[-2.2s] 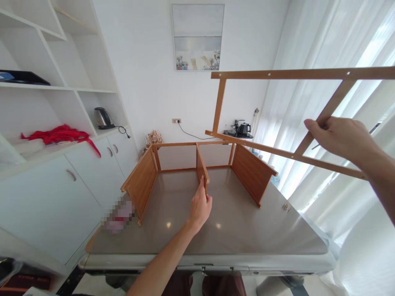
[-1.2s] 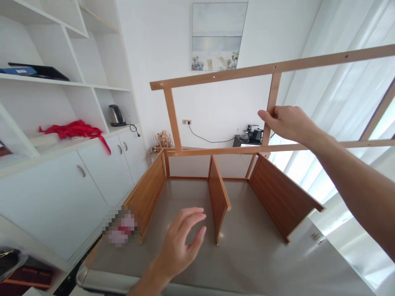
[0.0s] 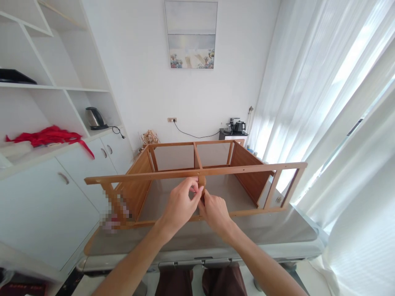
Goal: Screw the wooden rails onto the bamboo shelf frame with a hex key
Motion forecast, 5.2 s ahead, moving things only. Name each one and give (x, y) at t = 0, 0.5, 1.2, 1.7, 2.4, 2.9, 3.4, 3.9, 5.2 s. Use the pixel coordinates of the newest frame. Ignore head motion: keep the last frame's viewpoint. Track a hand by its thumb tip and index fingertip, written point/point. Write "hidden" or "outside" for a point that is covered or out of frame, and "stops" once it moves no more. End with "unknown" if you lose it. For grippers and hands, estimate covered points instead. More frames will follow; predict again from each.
ladder-shaped wooden rail frame: (202, 191) (200, 199) (202, 200) (205, 199) (206, 197) (206, 197) (205, 198) (205, 196) (194, 198)
left hand: (202, 188)/(197, 192) (197, 194)/(196, 200) (201, 195)/(202, 201) (202, 198)/(205, 200) (205, 198)/(201, 195) (205, 198)/(203, 195) (204, 198)/(204, 196) (204, 194)/(204, 192) (199, 196)/(199, 194)
right hand: (199, 197)/(202, 199) (196, 202)/(199, 204) (201, 201)/(203, 204) (205, 204)/(205, 203) (203, 201)/(204, 203) (204, 201)/(205, 203) (204, 201)/(204, 202) (204, 199)/(204, 199) (257, 201)/(261, 204)

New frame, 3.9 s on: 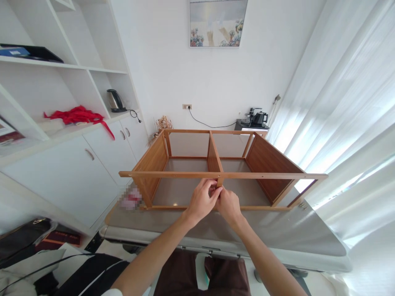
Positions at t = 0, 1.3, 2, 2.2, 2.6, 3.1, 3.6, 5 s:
ladder-shaped wooden rail frame: (219, 189) (206, 190) (201, 189) (203, 189) (217, 188) (222, 189) (221, 189) (219, 188)
left hand: (220, 188)/(220, 185) (214, 189)/(214, 186) (210, 189)/(210, 187) (209, 189)/(210, 190) (219, 189)/(219, 192) (226, 189)/(220, 192) (224, 189)/(218, 193) (224, 183)/(225, 182)
right hand: (218, 192)/(217, 191) (276, 203)/(280, 206) (274, 201)/(277, 208) (275, 201)/(278, 208) (283, 202)/(286, 205) (288, 201)/(292, 201) (320, 215)/(318, 210) (230, 185)/(228, 185)

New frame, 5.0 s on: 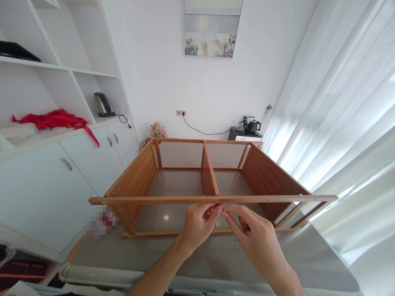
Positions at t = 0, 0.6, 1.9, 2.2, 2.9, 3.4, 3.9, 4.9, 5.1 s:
small metal hex key: hidden hidden hidden hidden (234, 241) (227, 214) (222, 206) (219, 205) (218, 203)
small metal screw: (222, 208) (223, 204) (218, 197) (220, 200) (220, 200) hidden hidden hidden hidden
left hand: (219, 208)/(220, 206) (220, 210)/(222, 208) (213, 199)/(220, 188) (213, 201)/(220, 194) (211, 203)/(214, 204) (216, 205)/(218, 203) (216, 204)/(215, 202) (215, 202)/(219, 192) (215, 202)/(220, 191)
right hand: (228, 216)/(225, 214) (224, 213)/(223, 211) (218, 205)/(221, 194) (224, 210)/(229, 204) (236, 248)/(227, 238) (233, 219)/(226, 211) (226, 215)/(223, 210) (222, 214)/(219, 209) (221, 214)/(218, 207)

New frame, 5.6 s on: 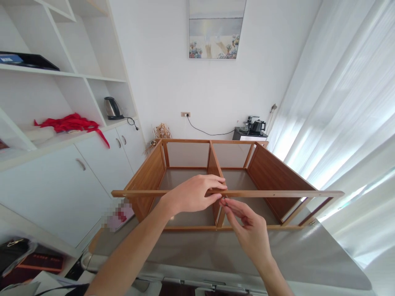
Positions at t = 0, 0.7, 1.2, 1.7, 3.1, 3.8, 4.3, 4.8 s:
small metal hex key: (223, 200) (218, 205) (229, 197) (228, 200) (231, 200) (215, 201) (230, 194) (227, 201)
left hand: (222, 194)/(230, 189) (222, 193)/(230, 190) (223, 185)/(229, 190) (222, 197)/(230, 189) (217, 194)/(231, 190) stops
right hand: (227, 212)/(226, 202) (225, 210)/(223, 203) (229, 200)/(238, 183) (231, 203)/(234, 201) (235, 208)/(233, 204) (221, 208)/(218, 201) (231, 198)/(238, 189) (230, 210)/(228, 203)

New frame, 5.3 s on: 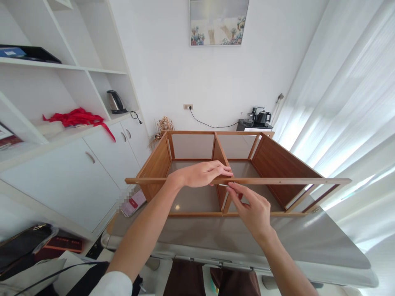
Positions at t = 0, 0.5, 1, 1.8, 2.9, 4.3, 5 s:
small metal hex key: (223, 185) (237, 187) (226, 191) (238, 186) (237, 183) (239, 185) hidden
left hand: (228, 169)/(237, 175) (225, 183)/(238, 177) (226, 172)/(237, 177) (227, 183)/(238, 175) (228, 183)/(239, 177) (232, 183)/(239, 177) (232, 185)/(235, 175)
right hand: (232, 189)/(230, 185) (242, 191)/(241, 187) (233, 194)/(230, 189) (243, 192)/(241, 186) (242, 183)/(243, 176) (247, 192)/(242, 185) (243, 191)/(239, 190)

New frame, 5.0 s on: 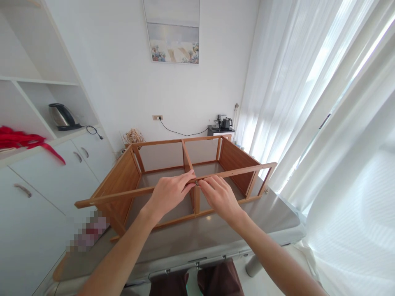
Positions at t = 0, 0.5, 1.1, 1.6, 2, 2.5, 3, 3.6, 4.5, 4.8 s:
small metal screw: hidden hidden hidden hidden hidden (271, 187) (268, 177) (267, 175) (268, 172) (268, 170)
left hand: (194, 185)/(196, 176) (192, 184)/(195, 174) (209, 182)/(206, 176) (259, 175)/(259, 164) (254, 173)/(257, 162) (252, 171)/(259, 162) (270, 180)/(271, 175) (265, 175)/(267, 178) (266, 173)/(265, 175) (265, 171)/(263, 174)
right hand: (203, 187)/(200, 188) (203, 188)/(201, 190) (263, 186)/(261, 176) (271, 195)/(271, 194) (269, 192)/(269, 193) (274, 185)/(274, 187) (270, 175)/(266, 180) (271, 173)/(264, 179) (274, 173)/(265, 171) (273, 173)/(265, 170)

